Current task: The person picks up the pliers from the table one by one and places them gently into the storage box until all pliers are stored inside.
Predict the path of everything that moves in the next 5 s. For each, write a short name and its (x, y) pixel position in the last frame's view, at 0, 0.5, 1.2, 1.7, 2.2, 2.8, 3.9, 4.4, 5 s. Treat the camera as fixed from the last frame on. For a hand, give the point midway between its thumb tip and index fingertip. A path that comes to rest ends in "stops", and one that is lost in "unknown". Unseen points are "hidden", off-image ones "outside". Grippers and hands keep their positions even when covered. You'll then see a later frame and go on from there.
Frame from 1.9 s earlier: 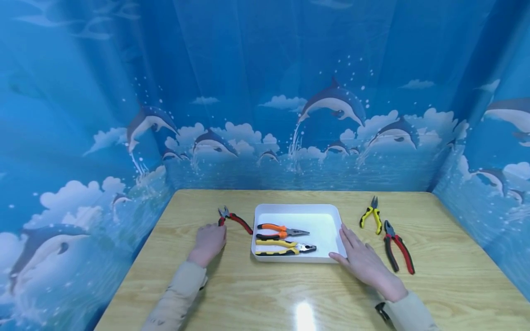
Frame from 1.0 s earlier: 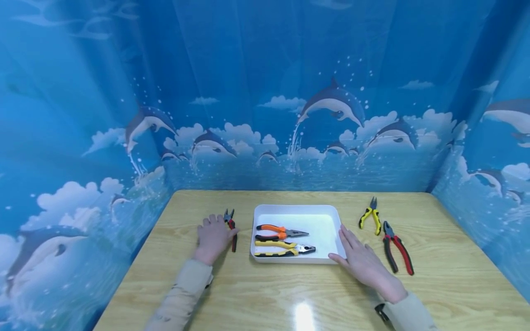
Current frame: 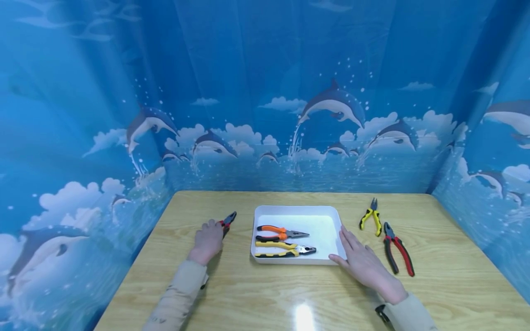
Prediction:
red and black pliers: (224, 225) (223, 225) (221, 227) (223, 215) (231, 214) (255, 210) (281, 227) (283, 225) (287, 223)
left hand: (217, 237) (216, 238) (214, 235) (219, 225) (227, 222) (248, 217) (277, 229) (277, 227) (279, 224)

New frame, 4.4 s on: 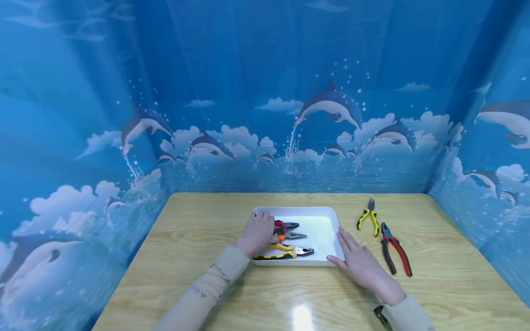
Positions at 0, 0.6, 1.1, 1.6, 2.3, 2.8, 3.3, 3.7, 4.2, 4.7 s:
left hand: (275, 229) (276, 225) (272, 223) (275, 216) (262, 223) (259, 237) unknown

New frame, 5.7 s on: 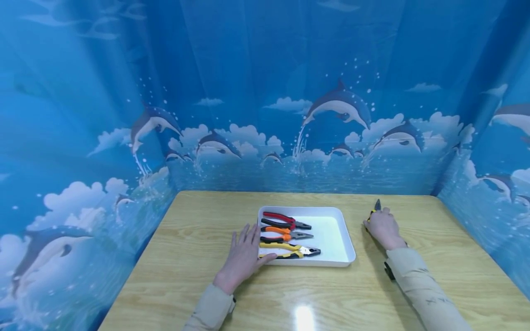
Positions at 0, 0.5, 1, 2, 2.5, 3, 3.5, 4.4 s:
yellow and black needle-nose pliers: (376, 213) (375, 214) (371, 218) (366, 232) (366, 238) (366, 238) (365, 239) (351, 228)
right hand: (373, 224) (371, 227) (368, 234) (364, 246) (365, 250) (366, 250) (369, 247) (353, 234)

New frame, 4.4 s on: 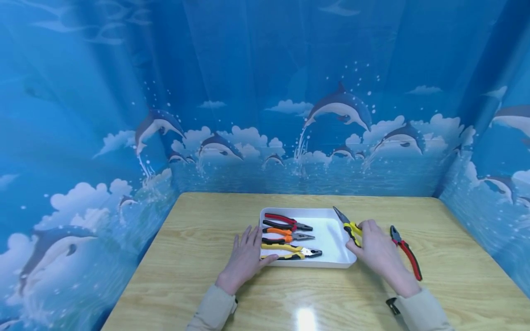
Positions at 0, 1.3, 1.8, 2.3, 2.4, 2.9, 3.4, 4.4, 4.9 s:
yellow and black needle-nose pliers: (352, 229) (318, 245) stops
right hand: (355, 235) (322, 248) (323, 248) (322, 249) (322, 250) (322, 252) (323, 245) (326, 239) (334, 232)

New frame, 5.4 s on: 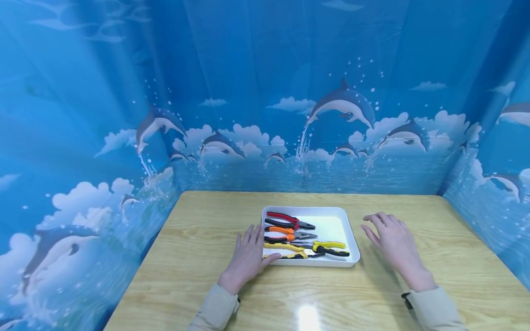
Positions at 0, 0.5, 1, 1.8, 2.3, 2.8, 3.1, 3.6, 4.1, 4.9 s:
red and black pliers: (404, 247) (404, 247) (401, 244) (401, 244) (401, 244) (405, 241) (401, 229) (393, 225) (383, 223) (349, 220)
right hand: (364, 224) (391, 232) (404, 250) (401, 254) (407, 254) (408, 247) (404, 239) (398, 234) (387, 232) (353, 223)

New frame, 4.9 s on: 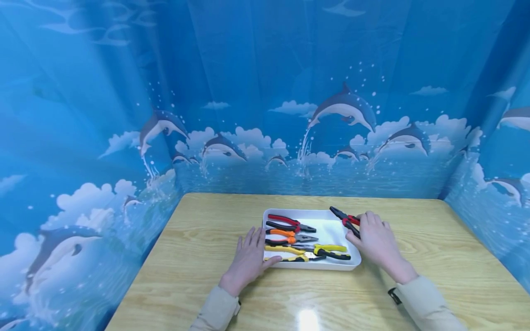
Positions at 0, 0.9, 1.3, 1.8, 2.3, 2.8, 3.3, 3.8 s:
red and black pliers: (350, 222) (325, 228) (322, 230) (320, 229) (319, 230) (319, 230) (320, 230) hidden
right hand: (354, 226) (328, 230) (322, 233) (320, 233) (319, 233) (320, 233) (325, 229) unknown

